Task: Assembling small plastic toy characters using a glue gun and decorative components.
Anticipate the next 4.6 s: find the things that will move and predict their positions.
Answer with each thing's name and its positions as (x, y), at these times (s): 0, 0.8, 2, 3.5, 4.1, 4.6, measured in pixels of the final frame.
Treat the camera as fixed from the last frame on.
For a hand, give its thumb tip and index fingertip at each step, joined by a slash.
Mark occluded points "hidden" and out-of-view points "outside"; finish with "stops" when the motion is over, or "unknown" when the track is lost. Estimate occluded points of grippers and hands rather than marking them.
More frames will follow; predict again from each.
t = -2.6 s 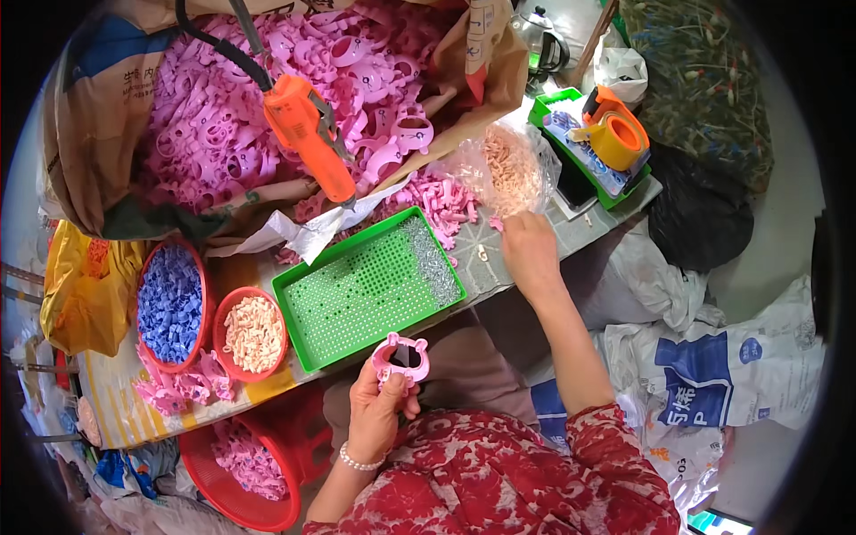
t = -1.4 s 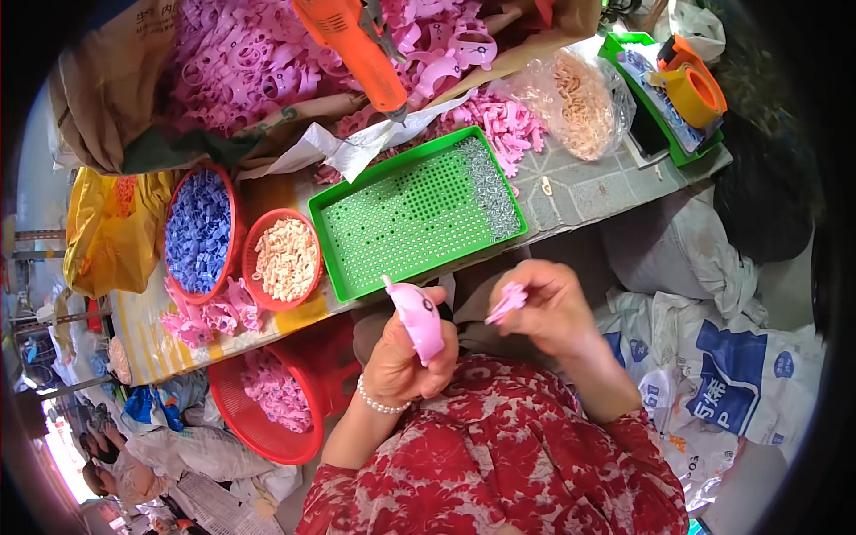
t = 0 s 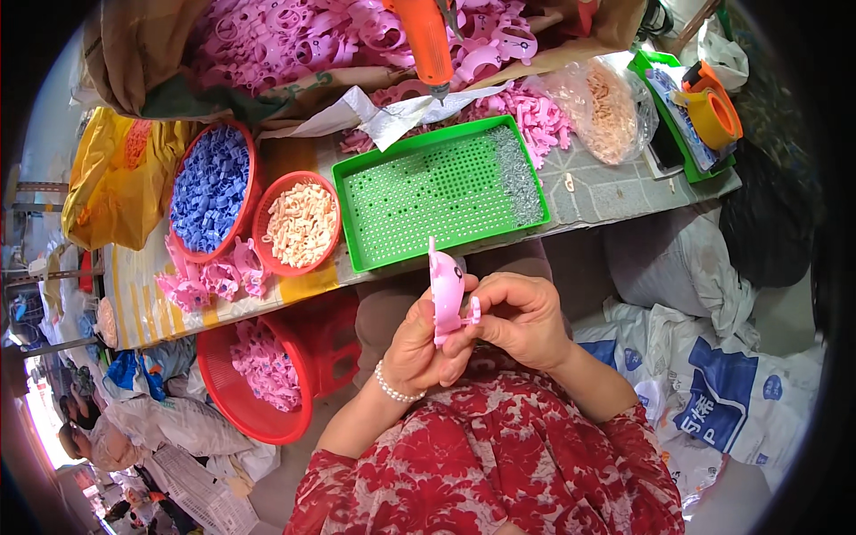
pink toy character shell: (445, 292) (434, 272) (402, 275) (425, 254) (431, 243) (432, 243)
small pink toy arm: (472, 312) (468, 273) hidden hidden hidden hidden
orange electric screwdriver: (425, 35) (425, 35) (445, 62) (524, 100) (584, 211) (558, 234)
left hand: (415, 297)/(468, 278) (421, 288)/(437, 265) (391, 288)/(408, 267) (432, 290)/(427, 254) (445, 279)/(433, 244) (448, 281)/(434, 244)
right hand: (469, 327)/(476, 316) (468, 287)/(480, 284) (405, 147)/(411, 87) (482, 129)/(483, 112) (561, 336)/(478, 214) (508, 365)/(452, 235)

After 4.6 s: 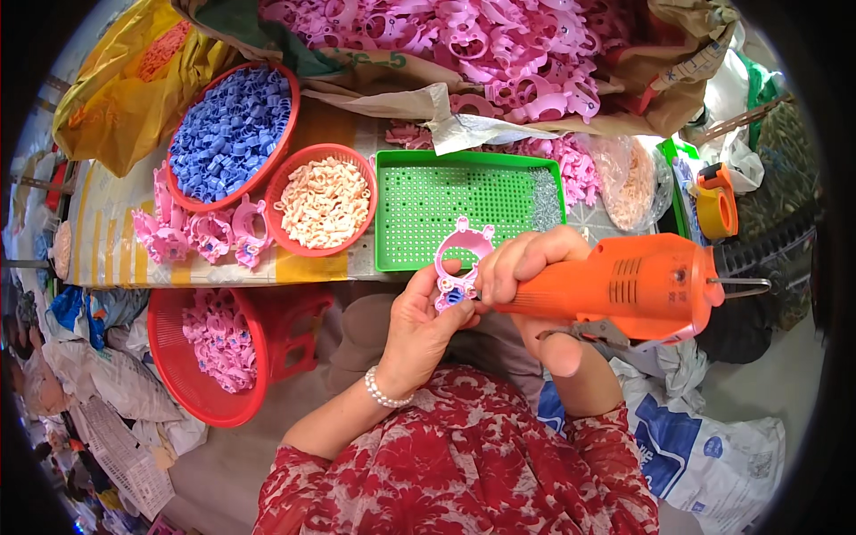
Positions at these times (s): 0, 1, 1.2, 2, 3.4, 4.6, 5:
pink toy character shell: (461, 261) (456, 264) (454, 261) (453, 254) (477, 293) (424, 337) (408, 340)
small pink toy arm: hidden hidden hidden hidden hidden (469, 349) (449, 363)
small pink toy arm: hidden hidden hidden hidden (574, 179) (494, 294) (467, 313)
orange electric screwdriver: (613, 288) (602, 275) (593, 273) (589, 253) (538, 57) stops
left hand: (471, 301)/(461, 261) (465, 304)/(456, 264) (465, 299)/(456, 262) (465, 290)/(460, 259) (463, 304)/(470, 279) (402, 324)/(447, 303) (429, 316)/(446, 302)
right hand: (574, 390)/(528, 265) (552, 378)/(519, 265) (546, 371)/(511, 261) (518, 338)/(508, 247) (576, 190)/(583, 190) (504, 298)/(490, 260) (472, 322)/(464, 293)

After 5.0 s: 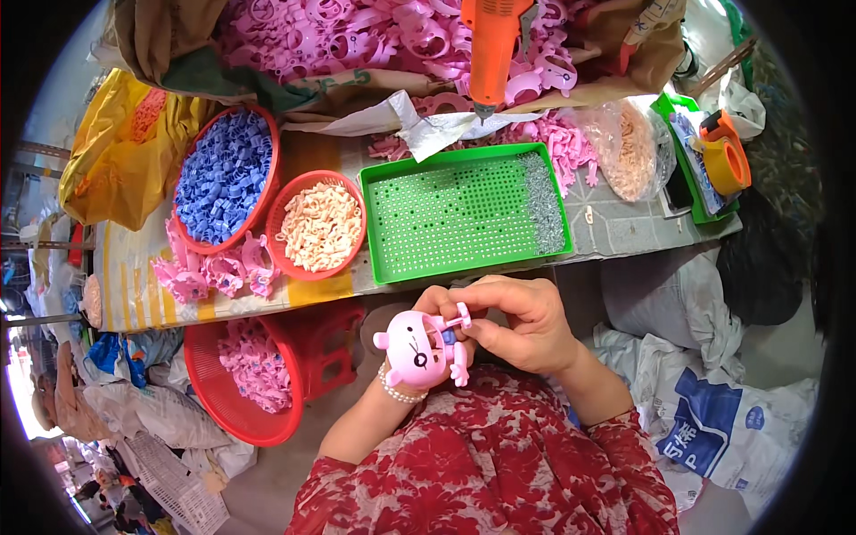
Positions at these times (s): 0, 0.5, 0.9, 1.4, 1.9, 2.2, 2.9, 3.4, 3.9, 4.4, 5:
pink toy character shell: (416, 346) (429, 339) (433, 340) (463, 306) (464, 309) (470, 310) (484, 306) (489, 308) (492, 308) (496, 301) (484, 310)
small pink toy arm: (459, 365) (467, 356) (475, 354) (502, 315) (497, 313) (499, 314) hidden hidden hidden hidden hidden
orange electric screwdriver: (492, 43) (492, 43) (492, 43) (492, 43) (492, 43) (494, 30) (565, 118) (553, 148) (559, 151) (600, 166) (573, 290)
left hand: (433, 321)/(450, 305) (398, 358)/(441, 314) (408, 345)/(436, 321) (455, 332)/(467, 281) (451, 322)/(463, 290) (455, 324)/(467, 293) (465, 328)/(468, 300) (469, 327)/(473, 301) (473, 327)/(474, 300) (478, 317)/(481, 295) (482, 316)/(486, 297)
right hand: (469, 324)/(454, 297) (469, 325)/(467, 310) (465, 323)/(466, 313) (474, 308)/(474, 295) (551, 202)/(554, 197) (525, 61)/(509, 21) (510, 167)/(531, 140) (495, 176)/(516, 162) (503, 175)/(519, 161) (525, 192)/(541, 168) (500, 346)/(513, 279)

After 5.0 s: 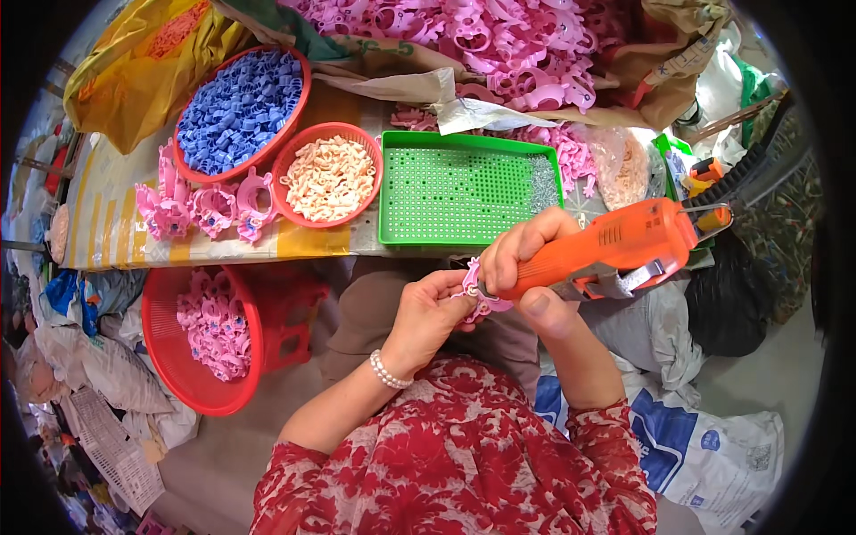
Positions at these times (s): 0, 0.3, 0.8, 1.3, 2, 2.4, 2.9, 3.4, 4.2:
pink toy character shell: (477, 289) (477, 289) (474, 288) (468, 289) (496, 289) (475, 284) (421, 277) (438, 279) (452, 280)
small pink toy arm: hidden hidden hidden hidden hidden (500, 301) (455, 308) (463, 316) (473, 313)
small pink toy arm: hidden hidden hidden hidden hidden hidden (456, 255) (470, 258) (482, 259)
orange electric screwdriver: (602, 250) (593, 250) (590, 263) (576, 270) (652, 197) (607, 60) (545, 39) stops
left hand: (476, 294)/(480, 277) (476, 296)/(481, 279) (481, 298)/(478, 278) (473, 296)/(473, 282) (477, 300)/(473, 274) (456, 296)/(456, 265) (435, 284)/(445, 260) (443, 288)/(447, 266) (439, 278)/(451, 253)
right hand: (525, 300)/(534, 247) (516, 302)/(524, 250) (505, 306)/(521, 257) (485, 310)/(506, 268) (581, 225)/(583, 182) (557, 67)/(575, 72) (481, 263)/(474, 255) (471, 278)/(478, 273) (479, 276)/(486, 272)

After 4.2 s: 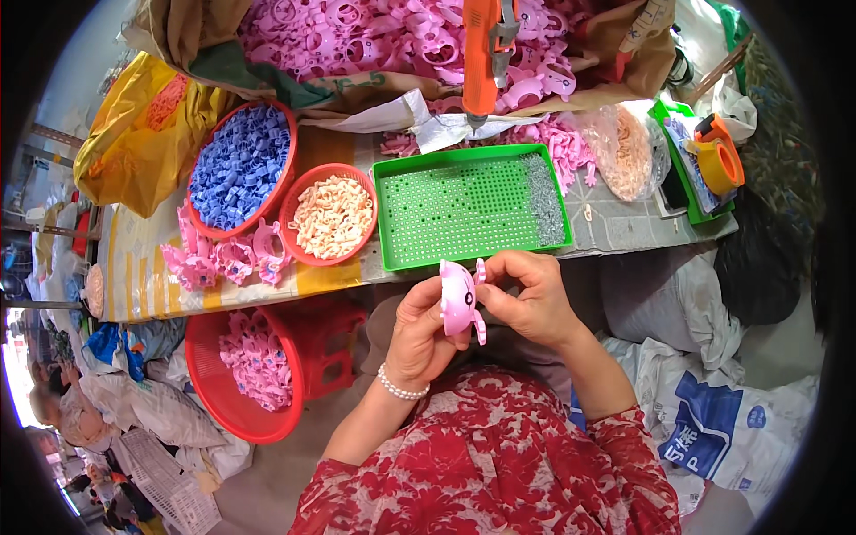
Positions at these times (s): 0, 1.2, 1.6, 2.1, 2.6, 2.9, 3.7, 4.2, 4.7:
pink toy character shell: (456, 297) (440, 282) (445, 281) (232, 344) (230, 344) hidden hidden hidden hidden
small pink toy arm: (480, 326) (466, 296) (469, 293) hidden hidden hidden hidden hidden hidden
small pink toy arm: (480, 273) (462, 263) (459, 262) hidden hidden hidden hidden hidden hidden
pink toy character shell: hidden hidden hidden hidden hidden hidden hidden (355, 25) (320, 311)
left hand: (442, 297)/(452, 272) (442, 292)/(453, 281) (439, 293)/(451, 282) (235, 357)/(236, 352) (238, 343)/(219, 356) (246, 245)/(213, 233) (366, 62)/(363, 55) (357, 38)/(354, 13) (282, 289)/(300, 276)
right hand: (478, 291)/(486, 285) (466, 307)/(467, 294) (464, 310)/(461, 295) (539, 247)/(535, 245) (551, 247)/(547, 249) (552, 250)/(547, 254) (537, 284)/(533, 288) (524, 273)/(520, 275) (312, 147)/(312, 139)

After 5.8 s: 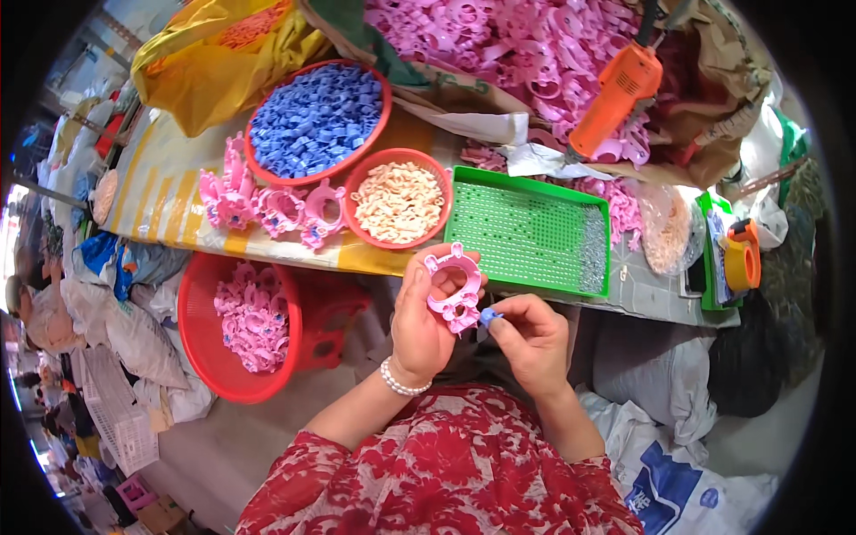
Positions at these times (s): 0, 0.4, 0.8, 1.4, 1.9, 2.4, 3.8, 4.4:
pink toy character shell: (453, 286) (471, 296) (480, 307) (486, 312) (518, 318) (506, 306) (524, 318) (526, 318)
small blue plastic insert: (490, 317) (470, 322) (474, 331) (483, 339) (512, 342) (497, 332) (509, 347) (512, 346)
small cream plastic link: (623, 284) (623, 284) (623, 284) (623, 284) (623, 284) (623, 284) (507, 328) (513, 328)
left hand: (419, 265)/(455, 249) (442, 277)/(470, 260) (459, 290)/(481, 272) (457, 282)/(490, 275) (515, 342)/(518, 304) (500, 330)/(507, 306) (502, 336)/(523, 308) (504, 339)/(524, 308)
right hand: (494, 318)/(494, 307) (485, 321)/(484, 309) (490, 327)/(494, 322) (506, 315)/(527, 266) (539, 287)/(538, 288) (628, 275)/(635, 274) (528, 339)/(523, 324) (528, 333)/(531, 326)

